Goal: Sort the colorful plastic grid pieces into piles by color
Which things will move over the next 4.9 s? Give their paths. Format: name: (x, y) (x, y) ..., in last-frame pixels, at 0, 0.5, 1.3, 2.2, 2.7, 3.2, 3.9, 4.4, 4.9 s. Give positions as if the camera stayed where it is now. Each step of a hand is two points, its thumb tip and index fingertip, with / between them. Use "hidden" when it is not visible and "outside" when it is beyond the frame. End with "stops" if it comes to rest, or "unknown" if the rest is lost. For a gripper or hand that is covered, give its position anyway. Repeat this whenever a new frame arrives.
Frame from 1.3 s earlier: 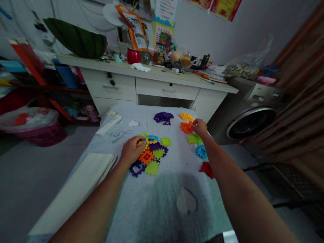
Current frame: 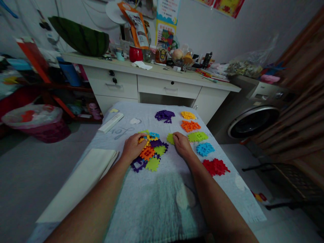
solid green plastic piece: (171, 138) (189, 135) hidden hidden hidden hidden hidden hidden hidden
solid purple plastic piece: (156, 143) (156, 143) (156, 143) (165, 129) (168, 119) hidden hidden hidden hidden
blue plastic grid piece: (154, 135) (154, 135) (154, 135) (154, 135) (154, 135) (154, 135) (154, 134) (187, 138) (205, 145)
right hand: (174, 137)/(171, 138) (192, 134)/(189, 130) (176, 138)/(175, 133) (169, 131)/(170, 128) (170, 120)/(172, 119) (166, 122)/(165, 120) (159, 132)/(158, 133) (189, 136)/(187, 135) (208, 143)/(207, 142)

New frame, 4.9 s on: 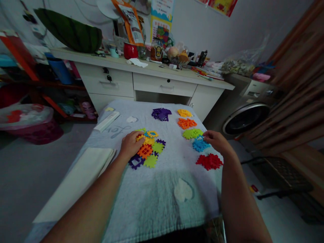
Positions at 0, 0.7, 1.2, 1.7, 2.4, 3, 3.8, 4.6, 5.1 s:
solid green plastic piece: (158, 147) (158, 147) (158, 147) (157, 146) (197, 127) hidden hidden hidden hidden
purple plastic grid piece: (161, 143) (161, 143) (161, 143) (161, 143) (161, 143) (161, 143) (161, 142) (163, 122) (159, 117)
right hand: (204, 139)/(203, 138) (211, 140)/(209, 140) (168, 144)/(164, 141) (156, 152)/(155, 146) (200, 126)/(200, 124) unknown

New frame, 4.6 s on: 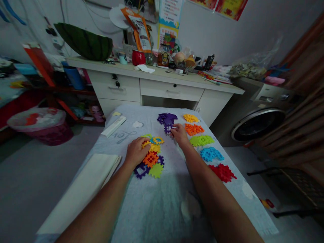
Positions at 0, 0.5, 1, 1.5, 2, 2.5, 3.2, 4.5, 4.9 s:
purple plastic grid piece: (169, 128) (165, 123) hidden hidden hidden hidden hidden hidden hidden
yellow plastic frame piece: (157, 140) (157, 140) (157, 140) (158, 141) (172, 128) (181, 123) (190, 116) hidden hidden
blue plastic frame piece: (155, 140) (155, 140) (155, 140) (155, 140) (155, 140) (155, 140) (155, 140) (162, 142) (184, 142)
right hand: (171, 130)/(173, 127) (166, 125)/(167, 121) (165, 135)/(163, 132) (163, 144)/(160, 142) (174, 133)/(172, 131) unknown

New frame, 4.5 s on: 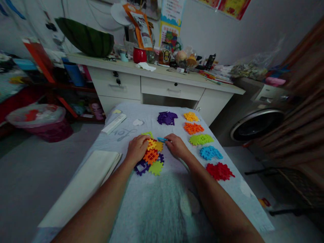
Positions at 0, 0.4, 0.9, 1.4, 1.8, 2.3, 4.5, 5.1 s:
blue plastic frame piece: (163, 140) (183, 141) (216, 147) (212, 151) hidden hidden hidden hidden
solid yellow plastic piece: (159, 146) (159, 146) (159, 146) (159, 146) (159, 146) (159, 148) (187, 116) hidden
right hand: (167, 142)/(163, 141) (189, 140)/(187, 136) (222, 147)/(219, 144) (223, 150)/(219, 147) (195, 143)/(192, 141) (159, 153)/(155, 147) (190, 116)/(189, 114) (160, 142)/(156, 137)

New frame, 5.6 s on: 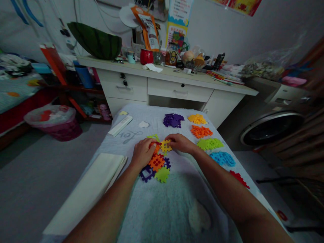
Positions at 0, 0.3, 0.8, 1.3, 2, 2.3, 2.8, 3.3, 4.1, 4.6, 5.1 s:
yellow plastic grid piece: (166, 146) (180, 128) (198, 118) (196, 119) hidden hidden hidden hidden hidden hidden hidden
orange plastic window grid piece: (157, 162) (157, 162) (157, 162) (157, 162) (157, 162) (157, 163) (159, 156) (194, 128) (204, 131) hidden hidden
right hand: (169, 145)/(165, 143) (183, 128)/(184, 126) (202, 119)/(200, 118) (201, 121)/(200, 118) (165, 153)/(163, 149) (158, 176)/(152, 158) (162, 160)/(156, 160) (195, 130)/(194, 128) (212, 134)/(211, 132) (199, 132)/(195, 130) (159, 151)/(154, 144)

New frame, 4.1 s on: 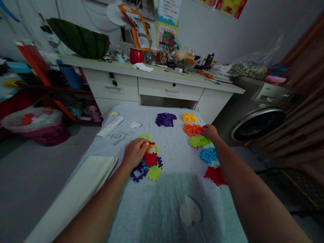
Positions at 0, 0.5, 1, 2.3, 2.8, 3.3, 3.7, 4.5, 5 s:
orange plastic frame piece: (149, 148) (149, 148) (149, 147) (199, 122) hidden hidden hidden hidden hidden
left hand: (147, 143)/(149, 143) (147, 142)/(149, 142) (145, 140)/(149, 140) (149, 144)/(151, 144) (149, 144)/(150, 144) (148, 144)/(150, 144) (148, 143)/(151, 142) (145, 140)/(146, 136) (144, 140)/(146, 136)
right hand: (204, 132)/(202, 130) (190, 130)/(187, 128) (151, 151)/(146, 144) (202, 124)/(203, 122) unknown

